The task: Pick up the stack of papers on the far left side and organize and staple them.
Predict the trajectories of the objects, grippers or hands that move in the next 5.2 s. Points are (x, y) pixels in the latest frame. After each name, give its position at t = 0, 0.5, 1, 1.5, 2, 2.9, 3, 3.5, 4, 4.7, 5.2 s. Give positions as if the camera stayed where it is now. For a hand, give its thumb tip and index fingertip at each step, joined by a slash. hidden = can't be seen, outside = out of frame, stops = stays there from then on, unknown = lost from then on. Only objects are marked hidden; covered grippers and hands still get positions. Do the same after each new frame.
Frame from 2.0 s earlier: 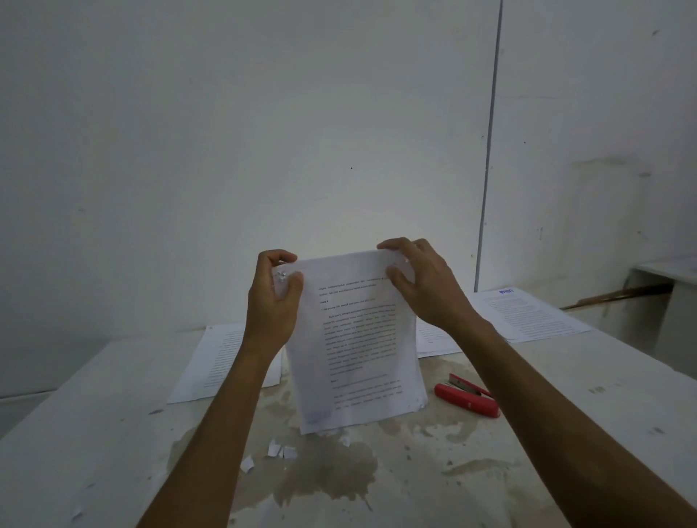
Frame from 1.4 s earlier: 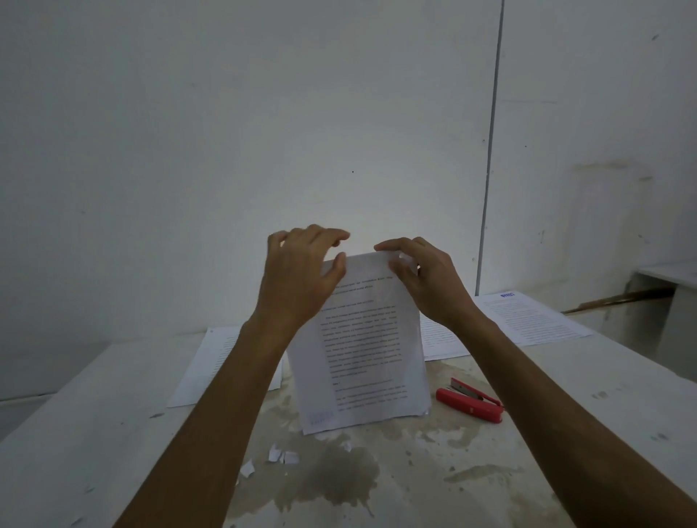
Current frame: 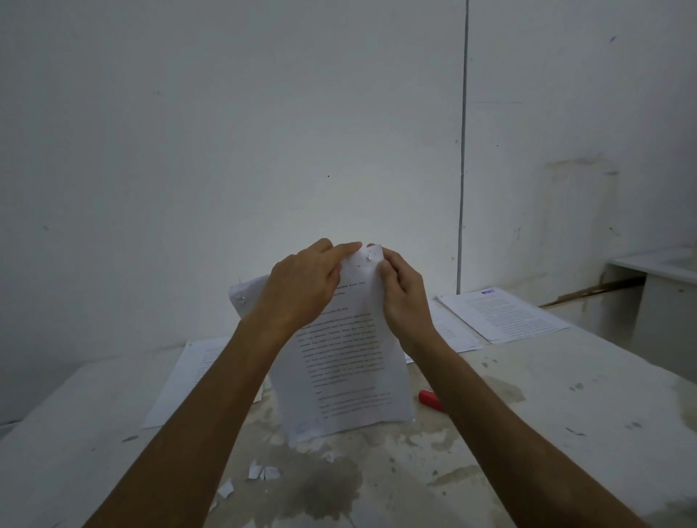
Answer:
stack of printed papers: (338, 344) (332, 346) (320, 332) (333, 336) (326, 371) (325, 371) (323, 369) (320, 358) (319, 358) (316, 350) (315, 352)
red stapler: (432, 401) (432, 401) (432, 401) (432, 401) (432, 401) (441, 345) (438, 318) (422, 246) (409, 250) (406, 256) (401, 261)
left hand: (340, 258)/(353, 239) (343, 249)/(355, 224) (349, 212)/(356, 191) (358, 211)/(354, 224) (377, 257)/(369, 268) (367, 258)/(359, 269) (366, 256)/(360, 267) (374, 249)/(366, 251) (378, 248)/(364, 257) (380, 249)/(374, 251) (380, 257)/(375, 255)
right hand: (384, 259)/(368, 250) (378, 243)/(367, 235) (373, 214)/(359, 223) (382, 231)/(367, 248) (414, 305)/(409, 311) (430, 365)/(432, 333) (428, 338)/(426, 304) (405, 268)/(394, 226) (391, 271)/(382, 244) (392, 270)/(393, 250) (391, 269)/(403, 250)

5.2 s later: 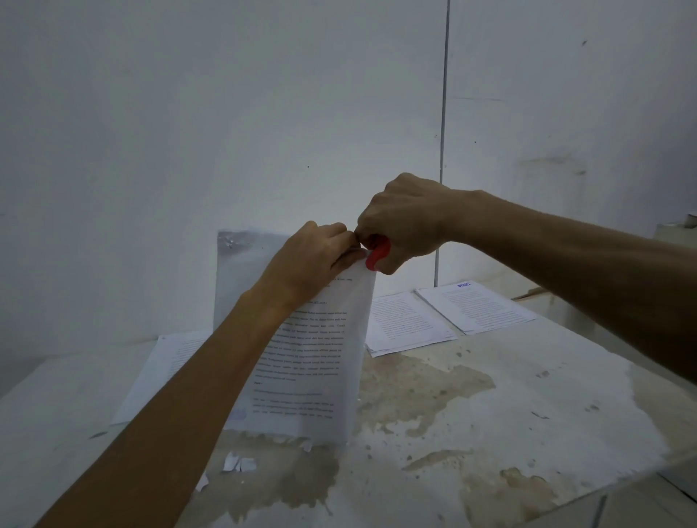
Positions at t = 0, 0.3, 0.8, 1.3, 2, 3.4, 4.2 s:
stack of printed papers: (292, 343) (288, 347) (297, 348) (294, 354) (353, 330) (307, 293) (215, 306)
red stapler: (378, 251) (386, 237) (420, 381) (418, 383) stops
left hand: (358, 248)/(353, 247) (346, 238)/(343, 242) (343, 234)/(342, 239) (347, 247)/(343, 253) (363, 212)/(344, 220) (268, 260)/(229, 243) (143, 329)/(151, 333)
right hand: (369, 260)/(381, 241) (371, 255)/(371, 225) (405, 385)/(414, 363) (402, 387)/(413, 358) (351, 249)/(347, 242) (365, 226)/(352, 225) (271, 304)/(266, 289)

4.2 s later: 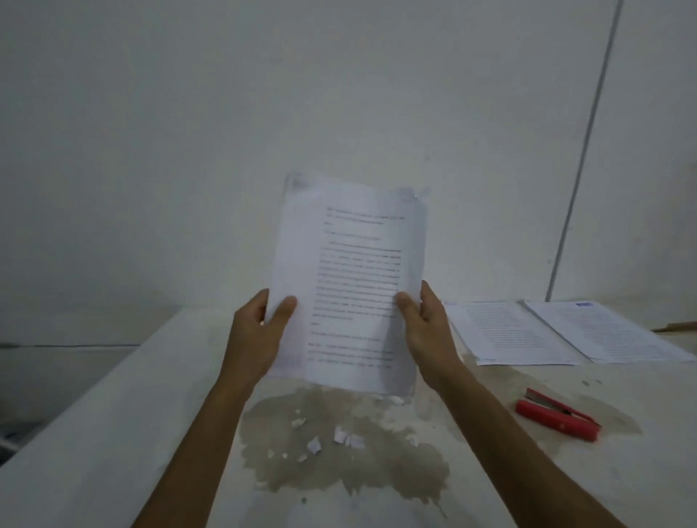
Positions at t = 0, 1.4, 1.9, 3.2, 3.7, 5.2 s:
stack of printed papers: (348, 285) (200, 334) (284, 336) (302, 294) (390, 313) (449, 308)
left hand: (289, 296)/(291, 301) (141, 353)/(142, 340) (237, 343)/(231, 334) (269, 317)/(267, 312) (353, 313)/(345, 307) (416, 301)/(410, 305)
right hand: (400, 291)/(395, 276) (243, 335)/(247, 334) (319, 331)/(328, 327) (341, 293)/(343, 285) (422, 304)/(429, 299) (486, 289)/(483, 288)

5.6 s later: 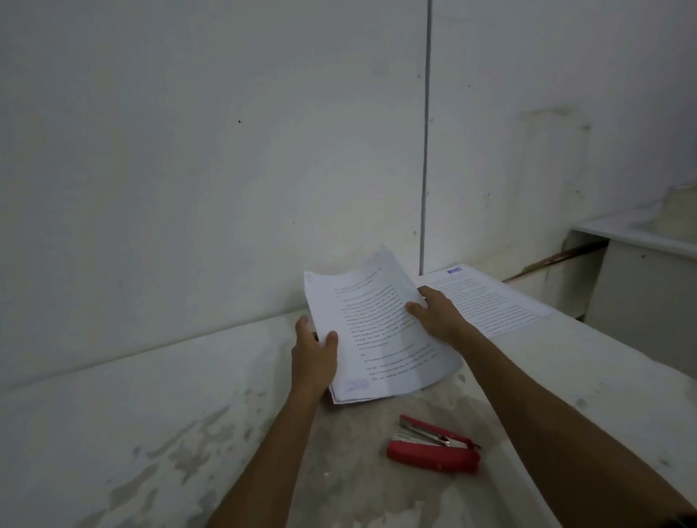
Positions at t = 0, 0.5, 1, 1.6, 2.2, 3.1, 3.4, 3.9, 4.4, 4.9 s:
stack of printed papers: (377, 331) (374, 339) (376, 339) (378, 333) (399, 291) (460, 274) (487, 286) (473, 302) (476, 305) (488, 236)
left hand: (332, 329)/(308, 314) (345, 352)/(325, 332) (344, 349)/(322, 330) (345, 350)/(320, 328) (356, 317)/(349, 313) (409, 309)/(399, 292) (458, 308)/(440, 292) (461, 317)/(439, 307) (449, 309)/(432, 308) (447, 252)/(431, 245)
right hand: (406, 301)/(411, 298) (395, 317)/(415, 311) (395, 314)/(416, 313) (403, 308)/(406, 302) (440, 268)/(439, 263) (519, 289)/(514, 285) (538, 268)/(535, 261) (504, 288)/(512, 283) (498, 287)/(511, 288) (533, 248)/(529, 237)

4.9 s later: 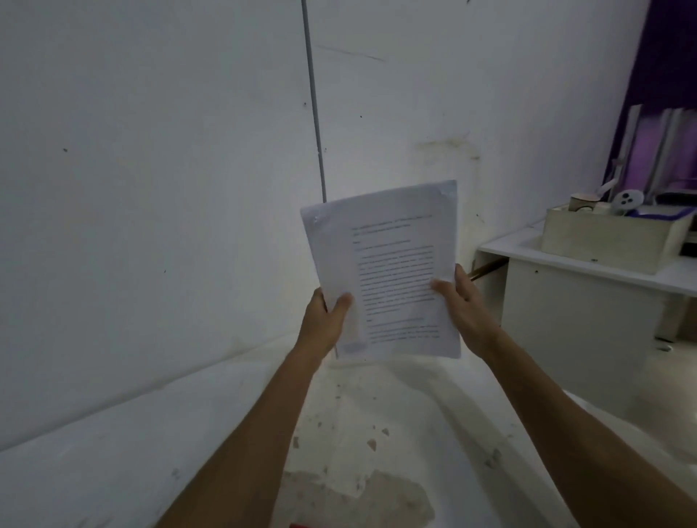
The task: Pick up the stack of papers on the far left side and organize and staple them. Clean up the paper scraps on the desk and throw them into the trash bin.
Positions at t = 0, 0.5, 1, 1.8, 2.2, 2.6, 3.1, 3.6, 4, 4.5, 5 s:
stack of printed papers: (389, 272) (395, 297) (390, 334) (383, 343) (373, 349) stops
left hand: (348, 293)/(333, 284) (345, 315)/(337, 305) (369, 355)/(366, 343) (351, 358)/(356, 381) (345, 369)/(350, 392) (336, 371)/(340, 394) (278, 413)/(282, 403) outside outside outside outside
right hand: (434, 281)/(430, 269) (434, 307)/(429, 301) (436, 313)/(435, 315) (425, 324)/(423, 316) (415, 331)/(413, 322) (409, 333)/(408, 323) (368, 368)/(364, 365) outside outside outside outside

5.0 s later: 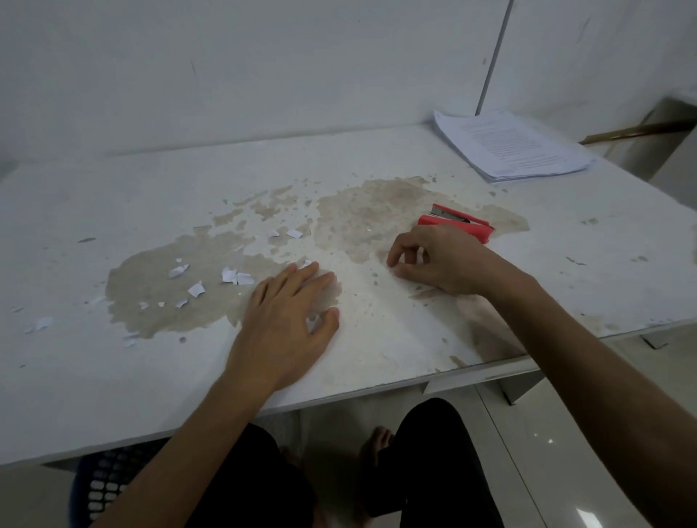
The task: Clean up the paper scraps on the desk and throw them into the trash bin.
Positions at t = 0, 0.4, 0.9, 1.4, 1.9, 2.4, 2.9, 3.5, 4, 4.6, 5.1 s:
tiny scrap: hidden hidden hidden (393, 269) (340, 287) (314, 288) (266, 303) hidden hidden hidden hidden
left hand: (332, 306)/(330, 270) (333, 306)/(330, 271) (332, 305)/(330, 270) (333, 306)/(329, 270) (335, 298)/(332, 288) (310, 286)/(312, 286) (265, 302)/(269, 311) outside (47, 463)/(64, 461) outside/(3, 456) (191, 291)/(192, 276)
right hand: (396, 268)/(390, 264) (396, 265)/(387, 265) (398, 268)/(387, 266) (398, 271)/(393, 268) (344, 282)/(343, 283) (317, 287)/(312, 287) (320, 296)/(305, 290) (75, 400)/(91, 350) (91, 384)/(97, 351) (104, 357)/(109, 346) (301, 247)/(294, 243)

